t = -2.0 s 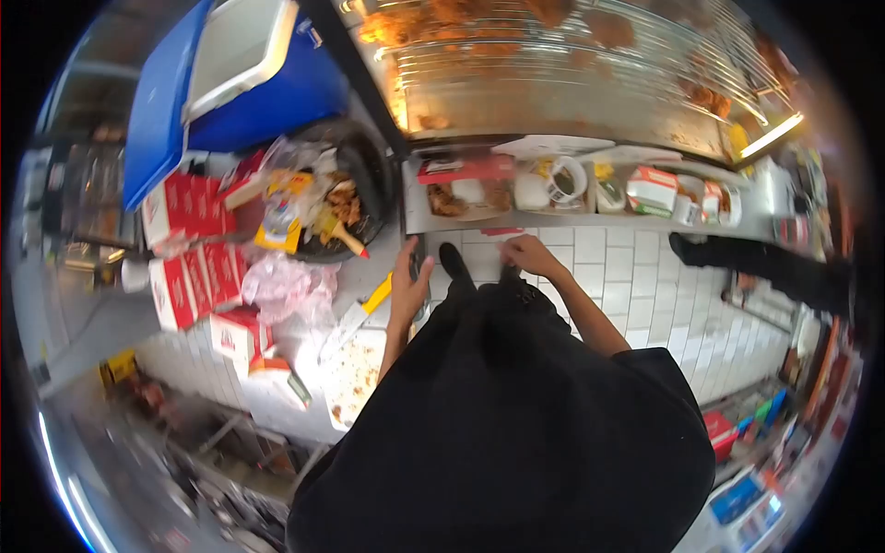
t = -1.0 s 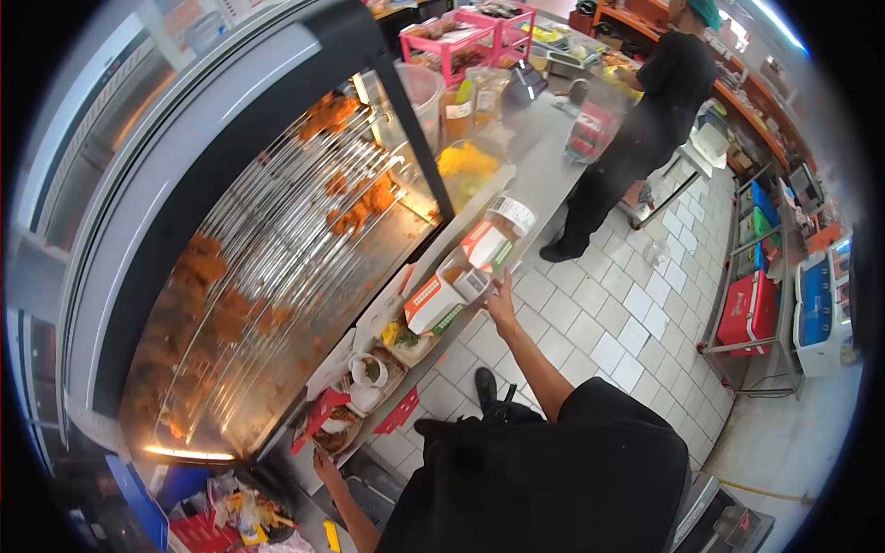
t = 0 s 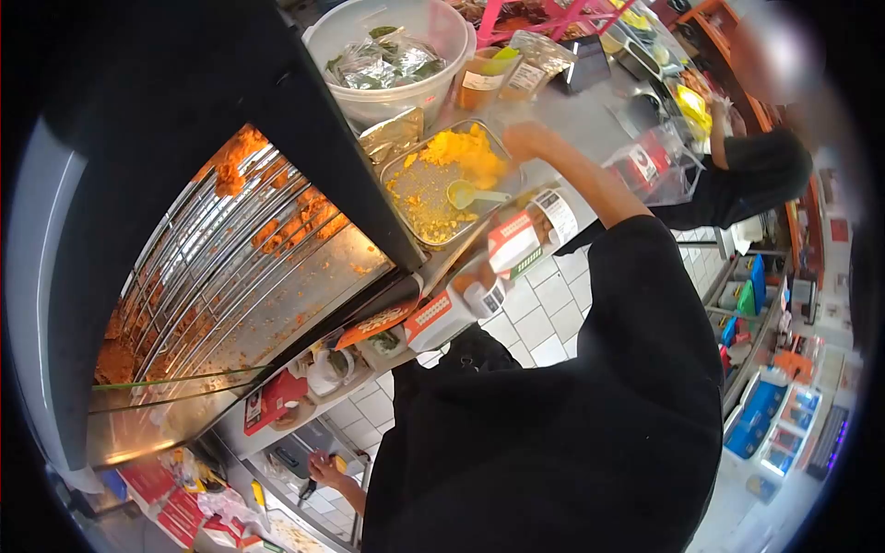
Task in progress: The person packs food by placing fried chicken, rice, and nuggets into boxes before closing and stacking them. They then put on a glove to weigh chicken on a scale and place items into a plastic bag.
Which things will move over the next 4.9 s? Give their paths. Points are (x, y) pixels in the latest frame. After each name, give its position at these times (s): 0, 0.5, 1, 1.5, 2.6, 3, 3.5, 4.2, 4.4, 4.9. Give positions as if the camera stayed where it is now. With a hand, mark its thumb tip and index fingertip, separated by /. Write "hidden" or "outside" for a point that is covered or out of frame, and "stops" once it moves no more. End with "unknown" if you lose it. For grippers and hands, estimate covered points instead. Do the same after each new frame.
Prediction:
small clear bag of green leaves: hidden hidden hidden hidden (354, 69) (411, 115) (488, 292) (443, 312) (440, 324) (416, 346)
small sauce packet: hidden hidden hidden hidden hidden hidden hidden hidden (611, 18) (568, 107)
left hand: (311, 458)/(309, 452) (364, 403)/(365, 395) (365, 407)/(366, 402) (371, 404)/(372, 401) (388, 420)/(386, 413) (438, 336)/(401, 308) (489, 298)/(485, 287) (451, 308)/(440, 305) (449, 330)/(438, 324) (423, 349)/(417, 345)
right hand: (512, 167)/(516, 150) (553, 147)/(559, 151) (552, 428)/(547, 431) (546, 278)/(549, 266) (352, 49)/(353, 46) (402, 106)/(383, 95) (597, 22)/(596, 23) (600, 4)/(603, 11) (621, 14)/(627, 18) (577, 90)/(586, 86)

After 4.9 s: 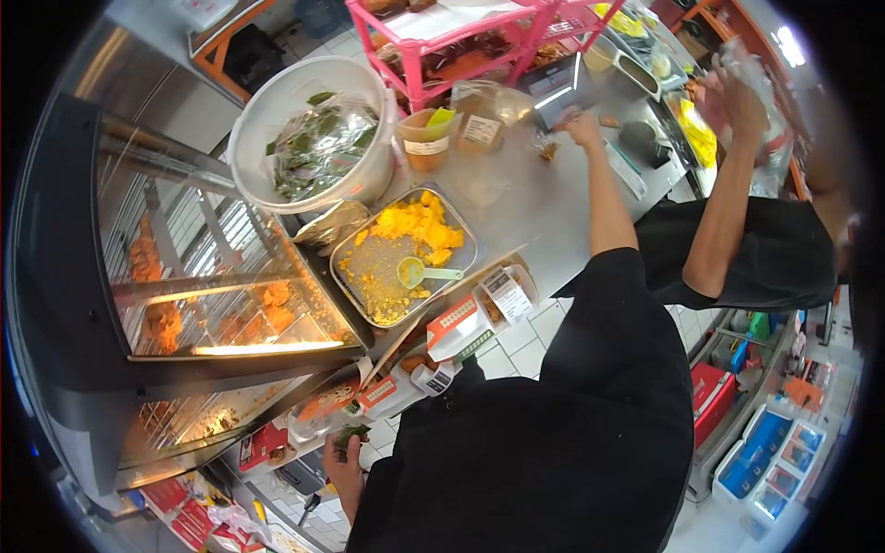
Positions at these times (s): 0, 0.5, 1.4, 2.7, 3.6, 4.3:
small clear bag of green leaves: (348, 437) (341, 477) (307, 507) (256, 463) stops
small sauce packet: (546, 147) (542, 158) (279, 475) hidden hidden hidden
long paper order receipt: hidden hidden hidden hidden (134, 503) (245, 472)
left hand: (356, 438)/(352, 433) (346, 482)/(342, 473) (311, 511)/(310, 507) (267, 452)/(260, 446) (151, 507)/(143, 502) (254, 469)/(245, 468)
right hand: (555, 127)/(567, 119) (531, 162)/(523, 148) (272, 474)/(274, 473) (273, 476)/(264, 473) (311, 490)/(304, 483) (305, 485)/(302, 478)

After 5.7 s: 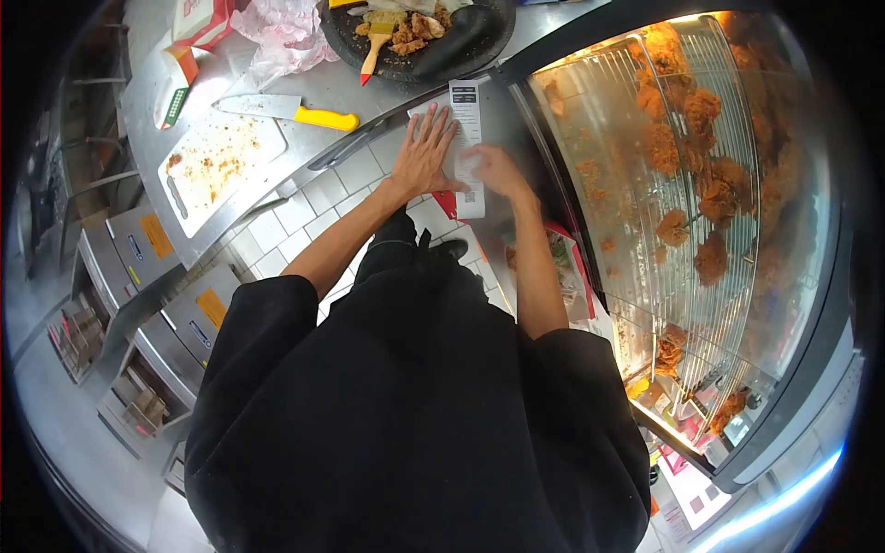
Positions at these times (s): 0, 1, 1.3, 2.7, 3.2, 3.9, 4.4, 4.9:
red takeaway chicken box: (553, 270) (547, 269) (535, 257) (557, 274) (527, 250) (533, 261) (531, 259) (546, 266)
left hand: (463, 191)/(456, 123) (514, 222)/(515, 209) (502, 220)/(511, 195) (563, 258)/(581, 241) (537, 206)/(520, 196) (496, 244)/(528, 233) (495, 233)/(520, 233) (551, 229)/(565, 204)
right hand: (470, 169)/(468, 146) (541, 321)/(543, 318) (567, 307)/(587, 307) (590, 301)/(586, 291) (562, 282)/(547, 278) (516, 296)/(541, 289) (509, 293)/(533, 289) (578, 301)/(590, 295)

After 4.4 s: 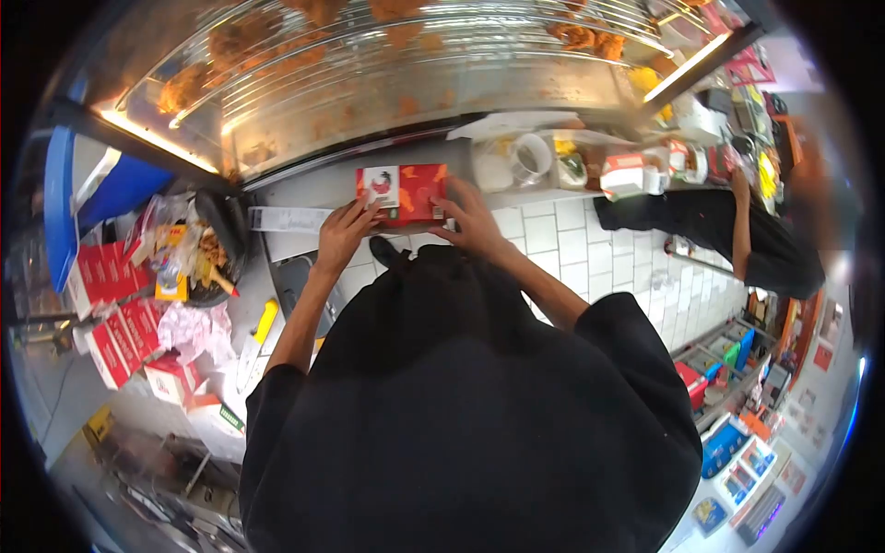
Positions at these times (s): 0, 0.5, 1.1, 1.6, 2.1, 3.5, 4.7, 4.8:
left hand: (374, 222)/(375, 200) (360, 179)/(342, 158) (362, 201)/(357, 187) (337, 177)/(342, 168) (353, 192)/(356, 185) (354, 199)/(346, 179) (366, 198)/(360, 181) (372, 207)/(363, 185)
right hand: (436, 224)/(434, 199) (456, 154)/(457, 136) (445, 191)/(451, 172) (462, 149)/(459, 142) (436, 175)/(443, 161) (454, 180)/(454, 166) (444, 179)/(450, 166) (439, 190)/(445, 165)

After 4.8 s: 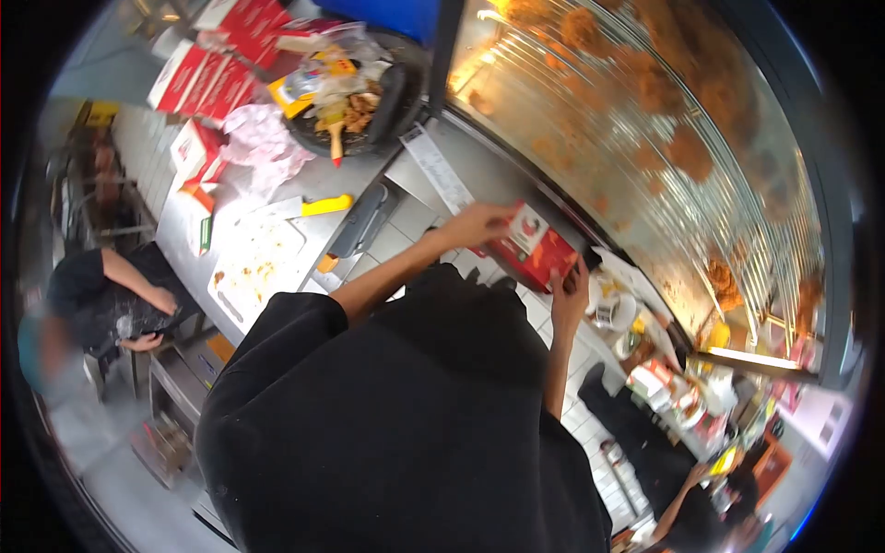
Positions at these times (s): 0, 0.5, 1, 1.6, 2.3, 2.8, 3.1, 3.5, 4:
left hand: (508, 233)/(518, 211) (496, 256)/(512, 233) (515, 198)/(520, 189) (507, 225)/(505, 212) (508, 210)/(503, 213) (509, 215)/(503, 199) (509, 191)/(521, 198) (507, 206)/(511, 213) (509, 213)/(503, 211)
right hand: (555, 272)/(572, 260) (543, 286)/(560, 265) (599, 249)/(601, 239) (564, 266)/(567, 260) (584, 266)/(570, 265) (592, 272)/(588, 262) (605, 270)/(591, 260) (604, 271)/(583, 258) (572, 262)/(564, 268)

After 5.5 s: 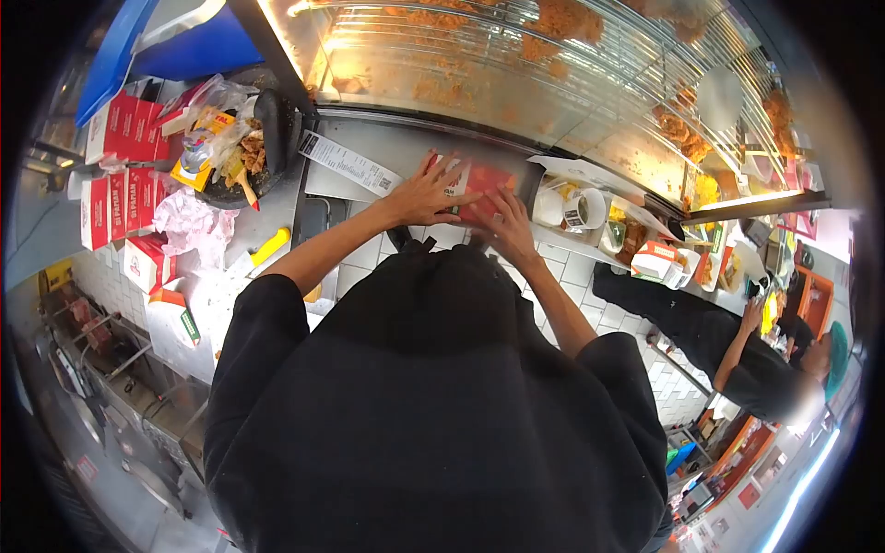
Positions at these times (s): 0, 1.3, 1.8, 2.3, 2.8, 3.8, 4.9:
red takeaway chicken box: (470, 189) (474, 190) (450, 175) (443, 192) (347, 168) stops
curled paper order receipt: (584, 209) (584, 209) (585, 213) (587, 222) (558, 205) (481, 182) (479, 176)
left hand: (460, 220)/(484, 192) (457, 218)/(488, 178) (450, 203)/(477, 157) (451, 226)/(469, 170) (413, 213)/(410, 159) (457, 199)/(466, 174) (438, 220)/(451, 200)
right hand: (475, 232)/(474, 208) (496, 230)/(487, 207) (571, 224)/(583, 211) (574, 227)/(579, 218) (553, 219)/(571, 196) (480, 200)/(485, 183) (467, 203)/(489, 181)

